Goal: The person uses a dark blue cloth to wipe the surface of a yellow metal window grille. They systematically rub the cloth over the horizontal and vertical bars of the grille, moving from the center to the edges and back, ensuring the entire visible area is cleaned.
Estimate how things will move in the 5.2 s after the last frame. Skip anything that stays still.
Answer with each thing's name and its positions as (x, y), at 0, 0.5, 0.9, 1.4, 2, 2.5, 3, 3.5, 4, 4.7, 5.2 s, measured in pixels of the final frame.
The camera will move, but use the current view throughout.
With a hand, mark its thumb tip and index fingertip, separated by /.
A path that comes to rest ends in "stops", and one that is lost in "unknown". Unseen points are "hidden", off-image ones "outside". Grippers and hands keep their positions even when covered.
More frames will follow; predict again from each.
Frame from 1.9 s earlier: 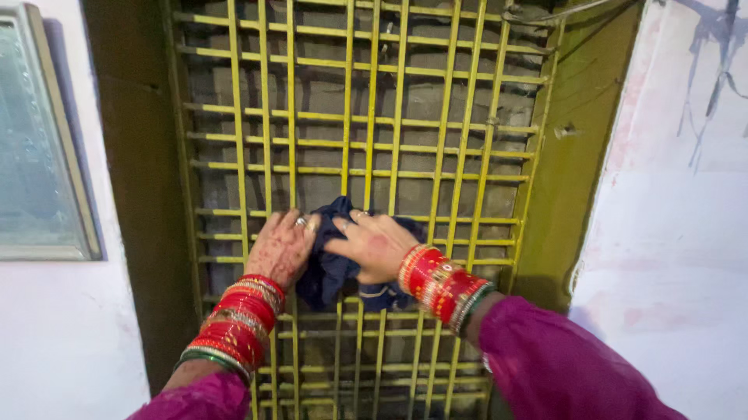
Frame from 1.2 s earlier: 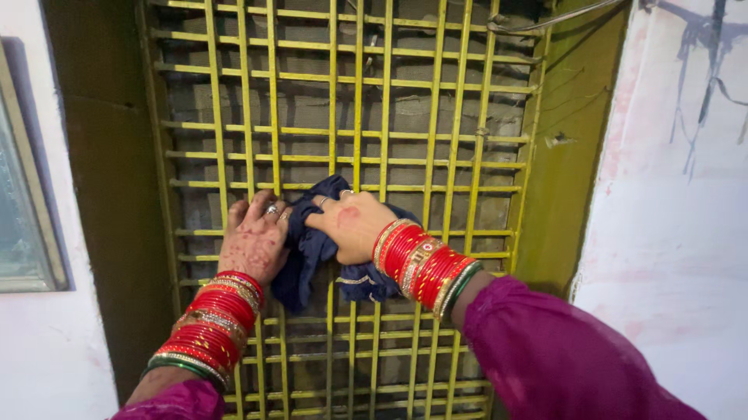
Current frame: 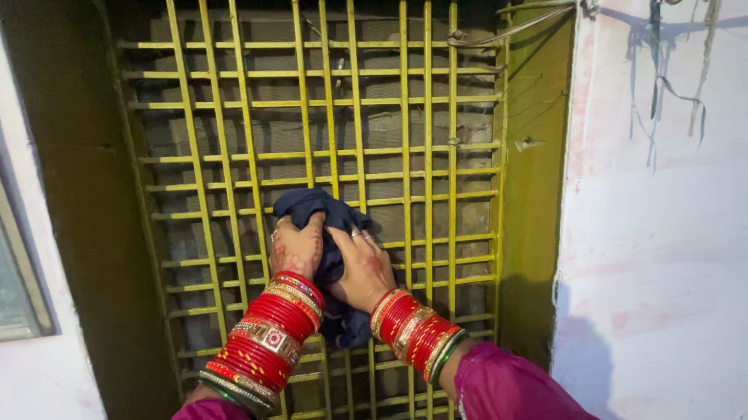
dark blue cloth: (331, 259) (332, 267) (330, 262) (334, 279) (332, 271) (356, 255) (350, 262) (353, 252) (364, 274) (367, 277) (389, 249)
left hand: (320, 214)/(287, 221) (320, 218)/(284, 225) (313, 209)/(280, 218) (318, 232)/(292, 233) (313, 225)/(288, 226) (339, 221)/(314, 220) (341, 221)/(317, 223) (335, 197)/(310, 209) (343, 227)/(313, 232) (348, 236)/(319, 239) (373, 204)/(345, 209)
right hand: (326, 280)/(331, 223) (322, 291)/(326, 229) (328, 277)/(322, 219) (333, 300)/(328, 241) (331, 291)/(321, 229) (363, 276)/(349, 228) (354, 282)/(352, 230) (356, 257)/(348, 207) (359, 279)/(351, 232) (369, 284)/(358, 239) (395, 248)/(384, 202)

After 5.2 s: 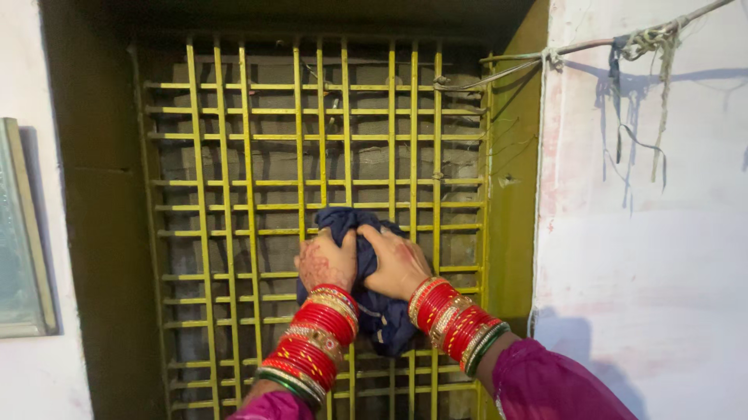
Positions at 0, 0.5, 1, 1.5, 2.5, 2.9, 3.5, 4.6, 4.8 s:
dark blue cloth: (366, 275) (366, 295) (364, 304) (327, 226) (328, 242) (327, 259) (327, 265) (359, 233) (360, 244)
left hand: (353, 232)/(329, 235) (352, 250)/(328, 253) (346, 261)/(324, 263) (314, 183)/(296, 184) (318, 198)/(301, 194) (320, 227)/(303, 217) (317, 234)/(301, 226) (350, 195)/(330, 186) (348, 215)/(331, 200)
right hand: (370, 275)/(362, 230) (367, 300)/(360, 252) (360, 310)/(356, 261) (330, 229)/(327, 177) (323, 244)/(329, 201) (332, 260)/(326, 217) (331, 269)/(329, 228) (357, 238)/(363, 197) (362, 245)/(363, 210)

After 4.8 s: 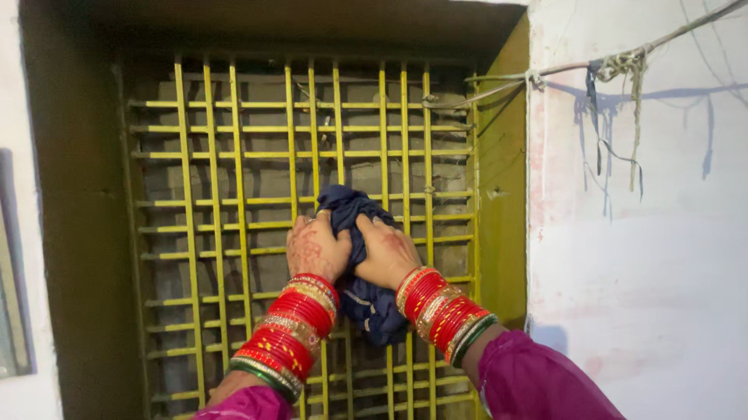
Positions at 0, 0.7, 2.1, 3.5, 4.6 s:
dark blue cloth: (359, 259) (362, 266) (296, 217) (283, 258) (363, 231)
left hand: (345, 231)/(327, 216) (344, 253)/(328, 232) (268, 200)/(247, 171) (259, 246)/(251, 222) (347, 219)/(346, 201)
right hand: (361, 261)/(361, 225) (372, 274)/(363, 239) (304, 227)/(289, 179) (300, 277)/(285, 234) (376, 243)/(376, 208)

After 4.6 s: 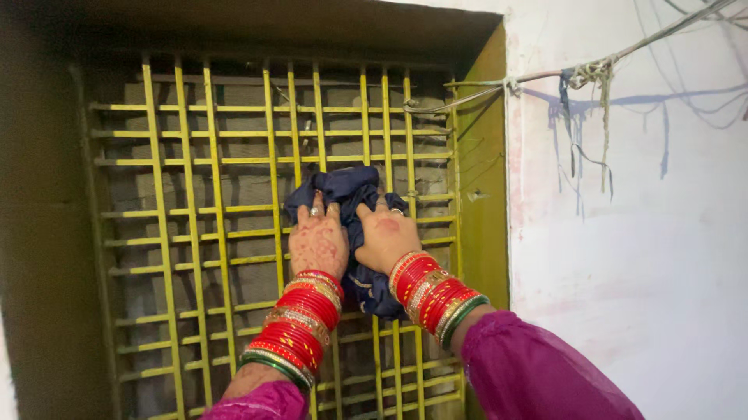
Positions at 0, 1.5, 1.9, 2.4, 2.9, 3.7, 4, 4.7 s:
dark blue cloth: (351, 236) (367, 250) (371, 278) (394, 164) (391, 199) (384, 181) (384, 208) (393, 87)
left hand: (334, 225)/(332, 206) (335, 233)/(333, 225) (338, 258)/(342, 247) (365, 157)/(361, 132) (365, 185)/(368, 160) (368, 159)/(373, 131) (362, 185)/(369, 159) (385, 92)/(381, 52)
right hand: (365, 248)/(363, 212) (380, 259)/(374, 227) (385, 288)/(376, 255) (409, 173)/(398, 143) (398, 211)/(396, 184) (388, 182)/(395, 152) (390, 213)/(396, 182) (395, 95)/(416, 60)

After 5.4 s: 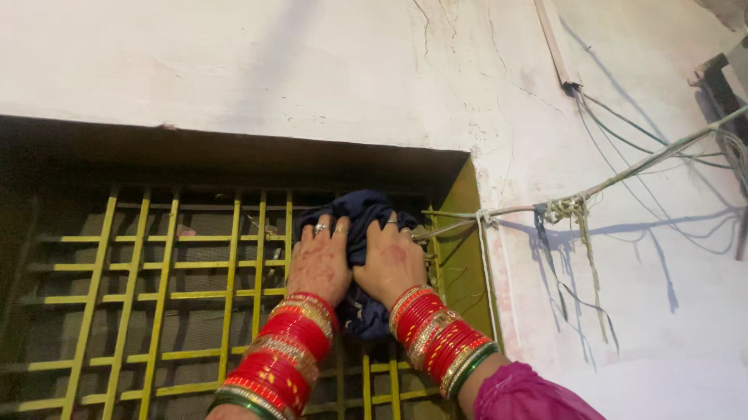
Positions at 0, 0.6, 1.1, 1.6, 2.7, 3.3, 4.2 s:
dark blue cloth: (360, 257) (362, 261) (303, 222) (247, 233) (251, 294) (250, 336) (122, 271)
left hand: (337, 256)/(342, 219) (338, 250)/(346, 218) (272, 235)/(277, 189) (246, 219)/(226, 178) (234, 259)/(214, 235) (231, 304)/(211, 275) (79, 255)/(46, 220)
right hand: (359, 265)/(376, 230) (362, 262)/(375, 232) (310, 231)/(320, 192) (257, 226)/(265, 197) (246, 292)/(249, 248) (240, 336)/(245, 292) (111, 287)/(96, 233)

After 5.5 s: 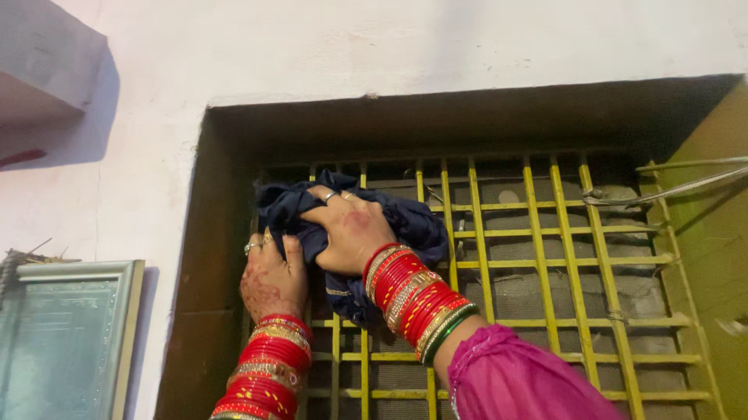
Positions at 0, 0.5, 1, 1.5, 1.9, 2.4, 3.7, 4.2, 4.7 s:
dark blue cloth: (341, 238) (339, 268) (341, 307) (340, 356) (337, 376) (322, 264) (341, 301) (343, 313) (343, 329)
left hand: (289, 236)/(271, 231) (285, 272)/(268, 266) (282, 313)/(258, 307) (281, 366)/(266, 364) (275, 380)/(253, 361) (296, 258)/(272, 224) (311, 305)/(289, 268) (307, 318)/(286, 282) (302, 340)/(279, 302)
right hand: (322, 246)/(305, 220) (312, 284)/(296, 257) (310, 328)/(293, 300) (304, 380)/(286, 346) (310, 397)/(286, 364) (311, 265)/(314, 249) (314, 315)/(318, 290) (314, 328)/(313, 302) (307, 351)/(316, 328)

